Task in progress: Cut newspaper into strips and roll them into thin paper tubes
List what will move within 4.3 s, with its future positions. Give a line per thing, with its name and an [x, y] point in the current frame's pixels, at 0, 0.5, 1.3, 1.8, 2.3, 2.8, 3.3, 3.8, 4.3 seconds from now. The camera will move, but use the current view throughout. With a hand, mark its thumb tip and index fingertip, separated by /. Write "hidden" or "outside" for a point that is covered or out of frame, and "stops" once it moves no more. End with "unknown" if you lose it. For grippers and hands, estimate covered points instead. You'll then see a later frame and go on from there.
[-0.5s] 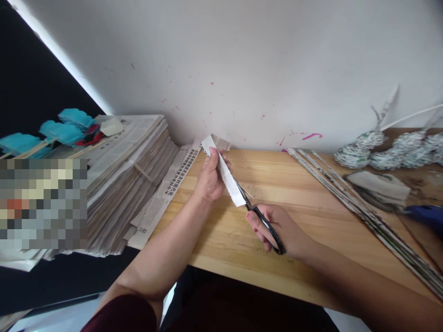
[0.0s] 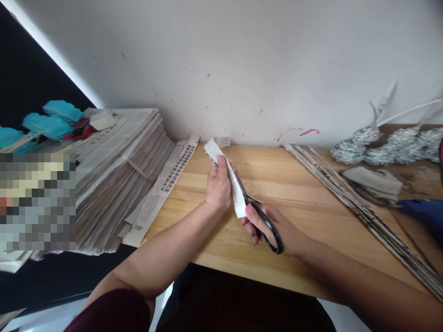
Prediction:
long newspaper strip with black print: [228, 173] [229, 173] [228, 180] [233, 183] [238, 185] [242, 188] [220, 170] [231, 180] hidden
left hand: [219, 152]/[227, 167] [223, 155]/[228, 168] [212, 145]/[227, 158] [220, 153]/[230, 170] [228, 156]/[238, 172] [235, 159]/[239, 180] [204, 138]/[214, 144] [219, 154]/[226, 168] unknown
right hand: [240, 212]/[246, 224] [245, 207]/[250, 224] [244, 212]/[249, 229] [252, 207]/[255, 233] [246, 205]/[255, 227] [252, 199]/[259, 227] [240, 210]/[257, 224] [238, 213]/[255, 224] [240, 209]/[253, 226]

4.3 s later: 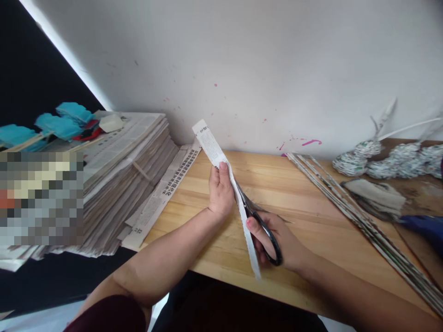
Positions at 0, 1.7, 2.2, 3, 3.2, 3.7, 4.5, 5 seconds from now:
long newspaper strip with black print: hidden [244, 217] [244, 218] [245, 230] [244, 231] [238, 234] [240, 240] [236, 246]
newspaper strip with green patch: hidden [282, 216] [288, 219] [290, 215] [289, 216] [284, 214] [294, 224] [296, 227]

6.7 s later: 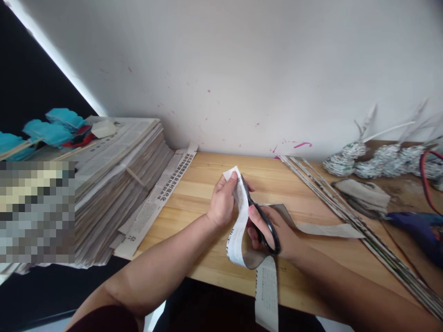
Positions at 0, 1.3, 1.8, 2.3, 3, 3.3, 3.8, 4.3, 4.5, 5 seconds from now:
black-handled scissors: [257, 209] [265, 205] [270, 203] [285, 180] [258, 209] [255, 207] [258, 203] [246, 227] stops
long newspaper strip with black print: [237, 251] [245, 248] [251, 243] [269, 229] [244, 207] [234, 214] [239, 217] [202, 218] [188, 218] [179, 180]
newspaper strip with green patch: [293, 221] [304, 229] [312, 232] [284, 224] [251, 209] [240, 204] hidden hidden hidden hidden
left hand: [237, 172]/[242, 182] [249, 179]/[248, 191] [248, 178]/[249, 189] [230, 164]/[229, 174] [203, 153]/[205, 162] [191, 151]/[197, 156] [212, 161]/[214, 165] unknown
right hand: [246, 206]/[252, 230] [253, 200]/[257, 228] [264, 201]/[266, 220] [268, 187]/[281, 188] [246, 223]/[257, 213] [245, 229]/[253, 217] [247, 219]/[253, 215] [241, 253]/[247, 242] [243, 246]/[248, 238] [241, 241]/[247, 237]

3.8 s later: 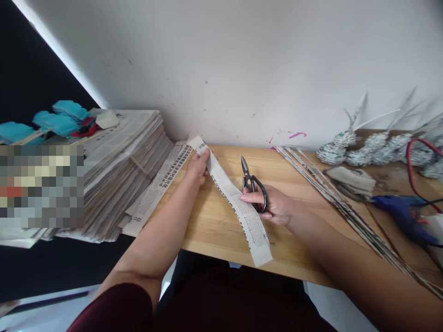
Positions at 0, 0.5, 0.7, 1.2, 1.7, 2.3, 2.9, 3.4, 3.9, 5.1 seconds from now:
black-handled scissors: [251, 185] [239, 206] stops
long newspaper strip with black print: [234, 200] [200, 201] [188, 202] [179, 170] [181, 170] [186, 161] [181, 170] [179, 188] [172, 198] [168, 186]
right hand: [239, 198]/[246, 197] [234, 226]/[241, 220] [236, 221]/[241, 217] [234, 216]/[241, 216] [234, 216]/[240, 217] [233, 217]/[240, 218] [234, 217]/[240, 219] [234, 216]/[240, 217] stops

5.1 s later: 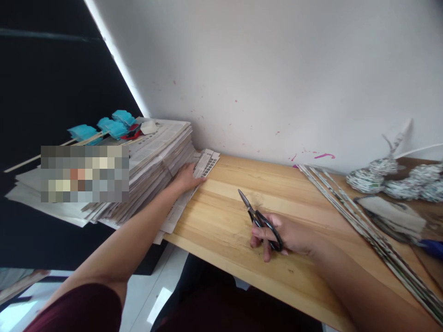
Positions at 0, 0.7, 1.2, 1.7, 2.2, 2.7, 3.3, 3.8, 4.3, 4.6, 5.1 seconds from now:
black-handled scissors: [258, 219] [258, 219] [258, 219] [268, 217] [320, 201] [323, 206] [327, 206] [342, 207] stops
long newspaper strip with black print: [187, 191] [188, 192] [188, 191] [190, 187] [200, 189] [189, 178] [232, 181] [260, 183] [262, 172] [266, 202] [273, 196]
newspaper strip with green patch: hidden hidden hidden hidden hidden hidden hidden hidden hidden [275, 184] [268, 199]
left hand: [204, 178]/[195, 162] [206, 175]/[210, 164] [196, 179]/[199, 173] [191, 195]/[184, 192] [205, 186]/[200, 180] [176, 184]/[172, 189] [237, 167]/[227, 174] [265, 163]/[251, 172] [266, 175]/[251, 177] [282, 198]/[264, 193] [270, 180]/[259, 167]
right hand: [250, 233]/[256, 231] [250, 235]/[256, 230] [249, 232]/[256, 231] [255, 223]/[266, 225] [318, 203]/[333, 210] [319, 208]/[331, 213] [315, 188]/[318, 188] outside unknown

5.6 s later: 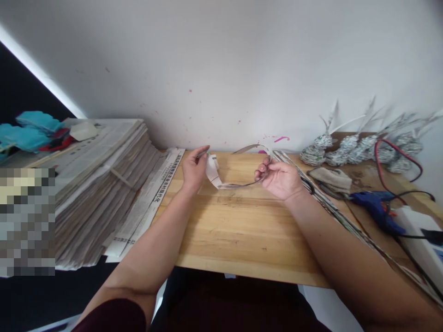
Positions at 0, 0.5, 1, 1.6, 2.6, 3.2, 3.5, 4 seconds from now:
long newspaper strip with black print: [239, 185] [247, 191] [265, 185] [260, 180] [237, 202] [187, 118] [145, 145] [158, 110]
newspaper strip with green patch: [234, 186] [235, 192] [269, 181] [267, 180] [241, 187] [253, 203] [253, 208] [253, 207]
left hand: [206, 153]/[208, 145] [215, 163]/[214, 155] [253, 207]/[257, 187] [252, 188]/[244, 193] [244, 172]/[237, 173] [156, 90]/[163, 92] [124, 140]/[125, 137] [108, 58]/[112, 63]
right hand: [267, 165]/[267, 161] [271, 162]/[270, 155] [290, 158]/[294, 154] [293, 155]/[296, 150] [235, 183]/[236, 183] [247, 172]/[246, 169] [246, 173]/[245, 169] [244, 175]/[244, 170]

